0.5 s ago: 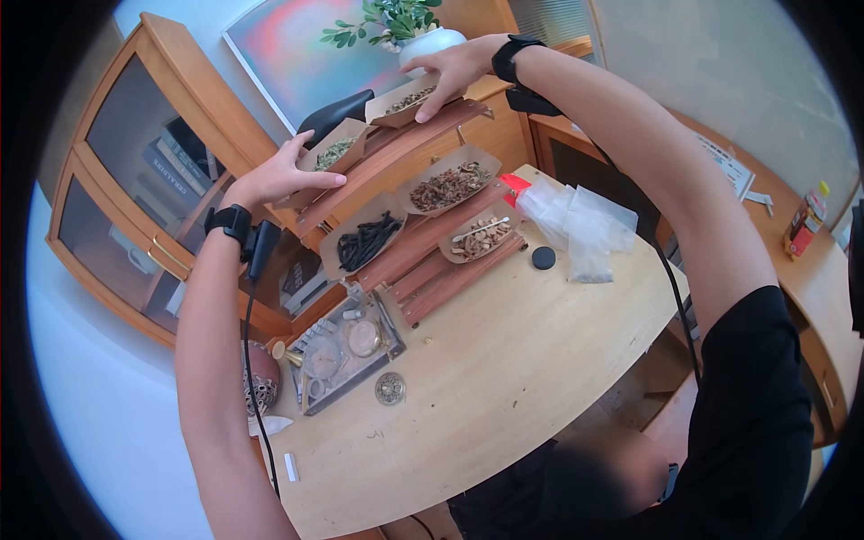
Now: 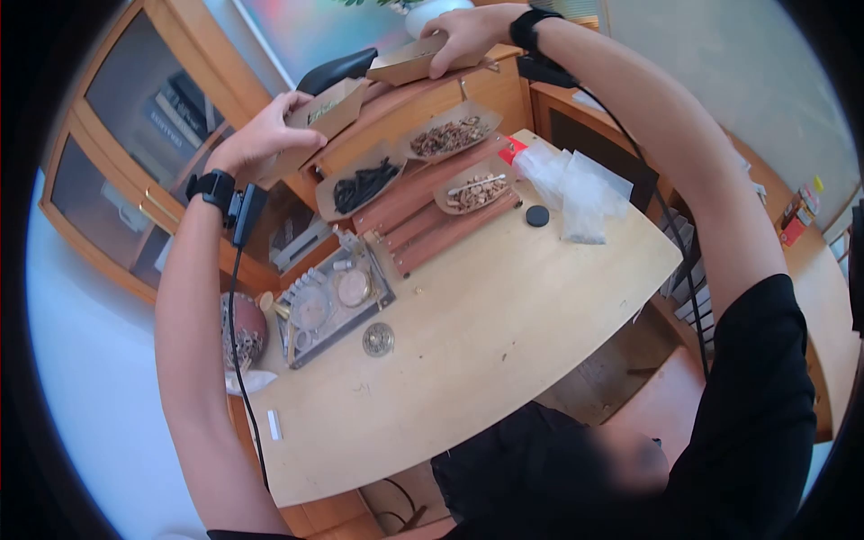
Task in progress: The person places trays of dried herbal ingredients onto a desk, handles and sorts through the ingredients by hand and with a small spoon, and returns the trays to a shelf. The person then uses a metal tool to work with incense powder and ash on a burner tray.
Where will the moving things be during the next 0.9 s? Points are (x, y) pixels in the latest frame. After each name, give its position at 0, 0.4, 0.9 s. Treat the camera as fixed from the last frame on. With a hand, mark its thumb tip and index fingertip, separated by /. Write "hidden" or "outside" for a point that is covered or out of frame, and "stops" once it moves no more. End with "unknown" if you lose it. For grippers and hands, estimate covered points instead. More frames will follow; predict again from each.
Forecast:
paper tray of green dried herbs: (316, 121) (319, 286) (393, 407)
paper tray of brown chopped herbs: (416, 61) (420, 152) (446, 374)
left hand: (322, 139)/(314, 106) (317, 335)/(301, 257) (395, 434)/(372, 386)
right hand: (439, 75)/(426, 37) (466, 185)/(414, 111) (478, 380)/(443, 342)

